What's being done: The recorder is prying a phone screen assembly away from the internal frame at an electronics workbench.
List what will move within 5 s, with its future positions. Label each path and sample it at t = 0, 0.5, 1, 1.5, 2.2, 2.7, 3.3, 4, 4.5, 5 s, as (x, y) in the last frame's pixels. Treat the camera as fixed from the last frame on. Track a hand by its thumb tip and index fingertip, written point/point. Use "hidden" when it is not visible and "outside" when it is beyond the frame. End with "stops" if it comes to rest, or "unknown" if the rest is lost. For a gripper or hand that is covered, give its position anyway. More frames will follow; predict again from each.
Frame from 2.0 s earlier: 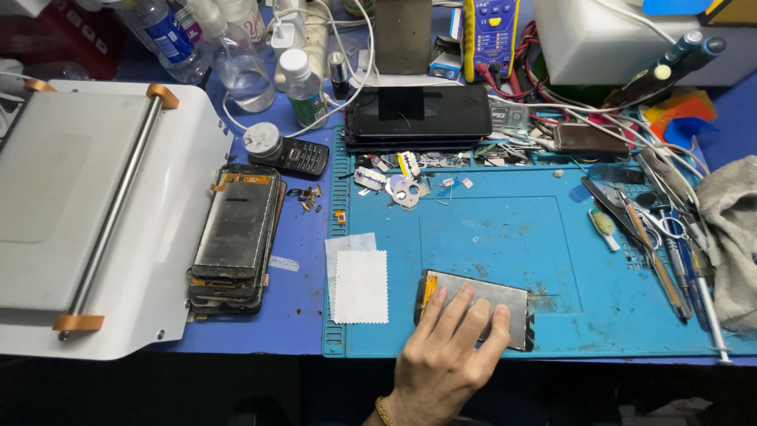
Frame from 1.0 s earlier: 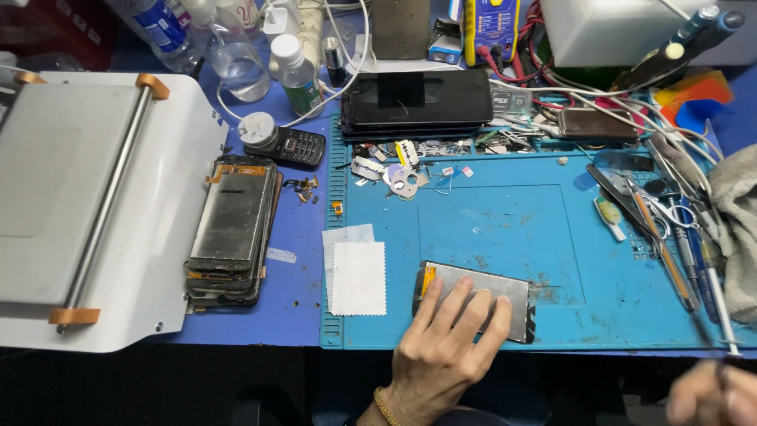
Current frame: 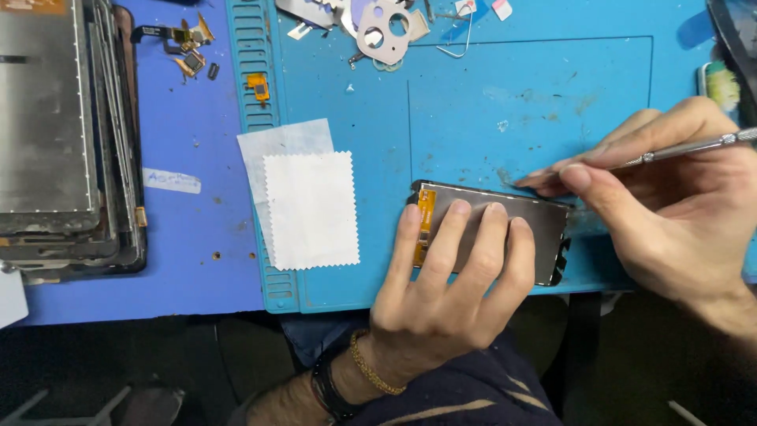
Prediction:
thin metal pry tool: (656, 155) (643, 174) (637, 168) (635, 179) (636, 177) (634, 176) (639, 175) (647, 170) (672, 144) (648, 152)
left hand: (506, 243)/(516, 221) (507, 241)/(504, 235) (506, 241)/(503, 239) (513, 242)/(500, 247) (513, 248)/(504, 245) (509, 244)/(501, 244) (511, 245)/(499, 250) (502, 252)/(498, 245) (506, 230)/(504, 231) (499, 232)/(496, 234)
right hand: (579, 162)/(615, 146) (577, 176)/(608, 167) (561, 176)/(597, 164) (556, 181)/(596, 176) (563, 180)/(599, 172) (555, 180)/(590, 179) (560, 172)/(598, 171) (559, 175)/(599, 175) (562, 170)/(595, 167) (541, 171)/(561, 166)

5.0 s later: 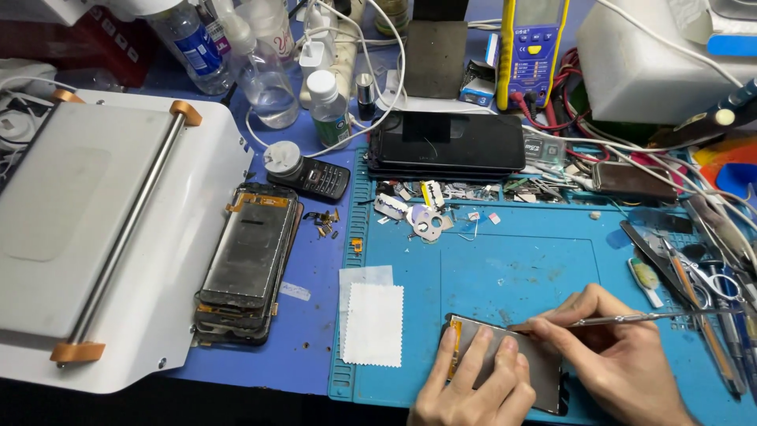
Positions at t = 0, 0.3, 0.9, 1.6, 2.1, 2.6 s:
thin metal pry tool: (617, 319) (624, 318) (614, 324) (608, 320) (605, 318) (598, 318)
right hand: (545, 327)/(559, 324) (550, 326)/(569, 325) (547, 327)/(567, 327) (541, 317)/(567, 322) stops

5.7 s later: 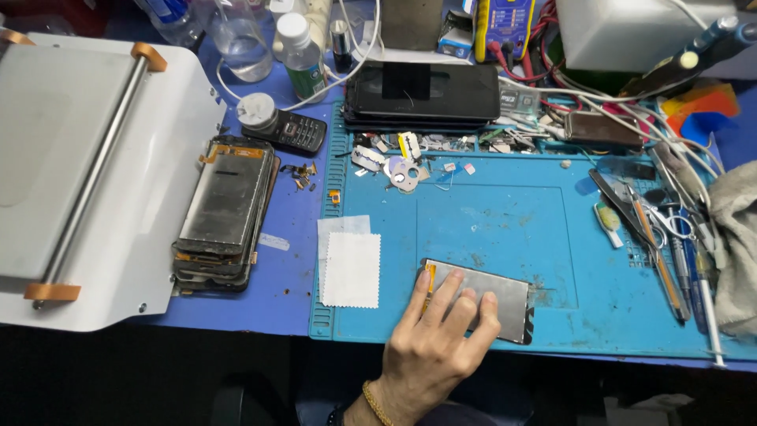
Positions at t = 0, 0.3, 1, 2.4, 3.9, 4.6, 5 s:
phone screen assembly with orange flex cable: (477, 302) (465, 280) (471, 282) (479, 287) stops
thin metal pry tool: hidden hidden (560, 237) (550, 248) (552, 247) (555, 246) (545, 238)
left hand: (479, 315)/(485, 299) (467, 295)/(476, 278) (482, 302)/(484, 283) (488, 301)/(484, 296) stops

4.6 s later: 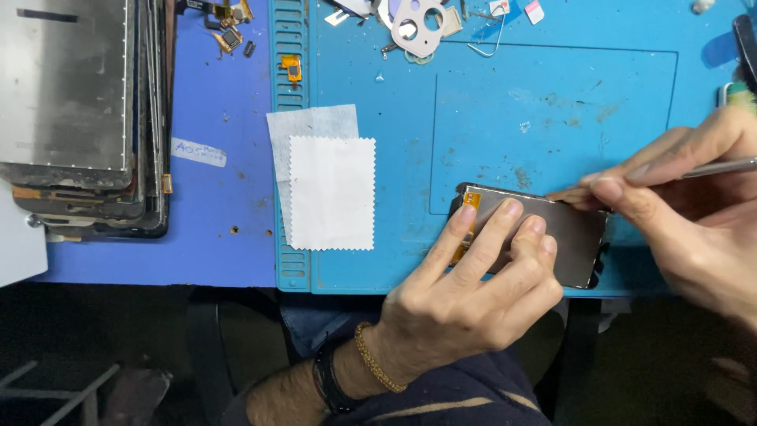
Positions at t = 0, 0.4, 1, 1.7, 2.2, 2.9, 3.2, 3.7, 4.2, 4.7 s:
thin metal pry tool: (686, 174) (671, 156) (675, 157) (665, 157) (666, 150) (698, 148) (690, 153) (677, 136) (699, 144) (674, 138)
left hand: (540, 257)/(533, 250) (540, 255)/(534, 252) (537, 257)/(532, 250) (527, 257)/(525, 254) (527, 262)/(528, 252) (527, 259)/(528, 255) (533, 267)/(532, 259) (530, 266)/(531, 255) (528, 271)/(524, 264) (535, 279)/(535, 262)
right hand: (597, 171)/(640, 168) (591, 164)/(637, 153) (587, 164)/(630, 158) (577, 163)/(617, 160) (583, 167)/(620, 159) (592, 166)/(631, 160) (584, 174)/(615, 165) (557, 173)/(577, 169) (589, 175)/(604, 171) (565, 176)/(593, 169)

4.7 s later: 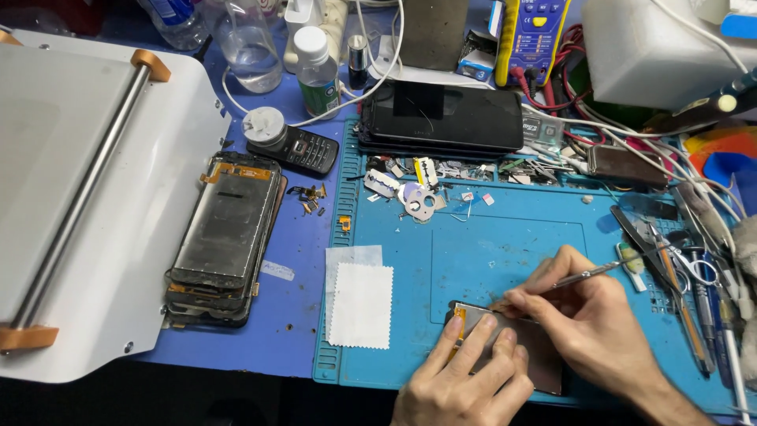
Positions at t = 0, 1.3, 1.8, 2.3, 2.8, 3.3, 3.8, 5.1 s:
phone screen assembly with orange flex cable: (504, 348) (501, 344) (499, 336) stops
thin metal pry tool: (585, 275) (576, 278) (570, 279) (569, 283) (557, 277) (556, 276) (559, 280) (553, 276)
left hand: (516, 375)/(514, 362) (512, 361)/(509, 354) (509, 355)/(505, 351) (508, 351)/(501, 351) stops
right hand: (527, 301)/(544, 295) (520, 296)/(541, 290) (523, 290)/(544, 284) (517, 291)/(537, 286) (512, 288)/(535, 284) stops

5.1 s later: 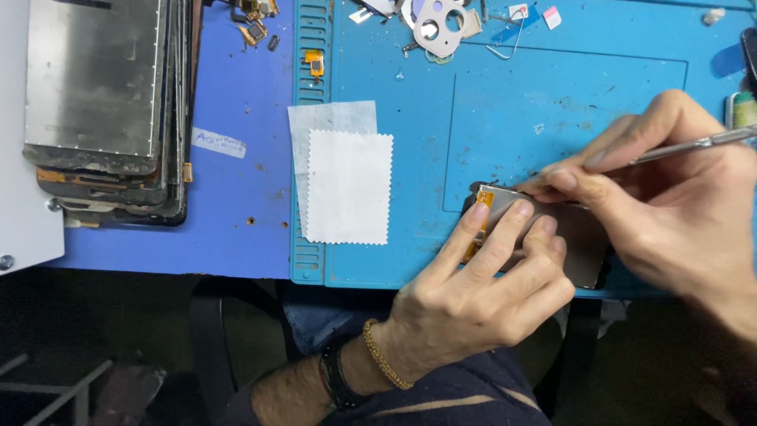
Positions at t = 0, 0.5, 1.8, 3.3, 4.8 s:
right hand: (572, 167)/(614, 163) (571, 167)/(613, 162) (564, 165)/(605, 161) (554, 157)/(594, 155) (557, 159)/(603, 155)

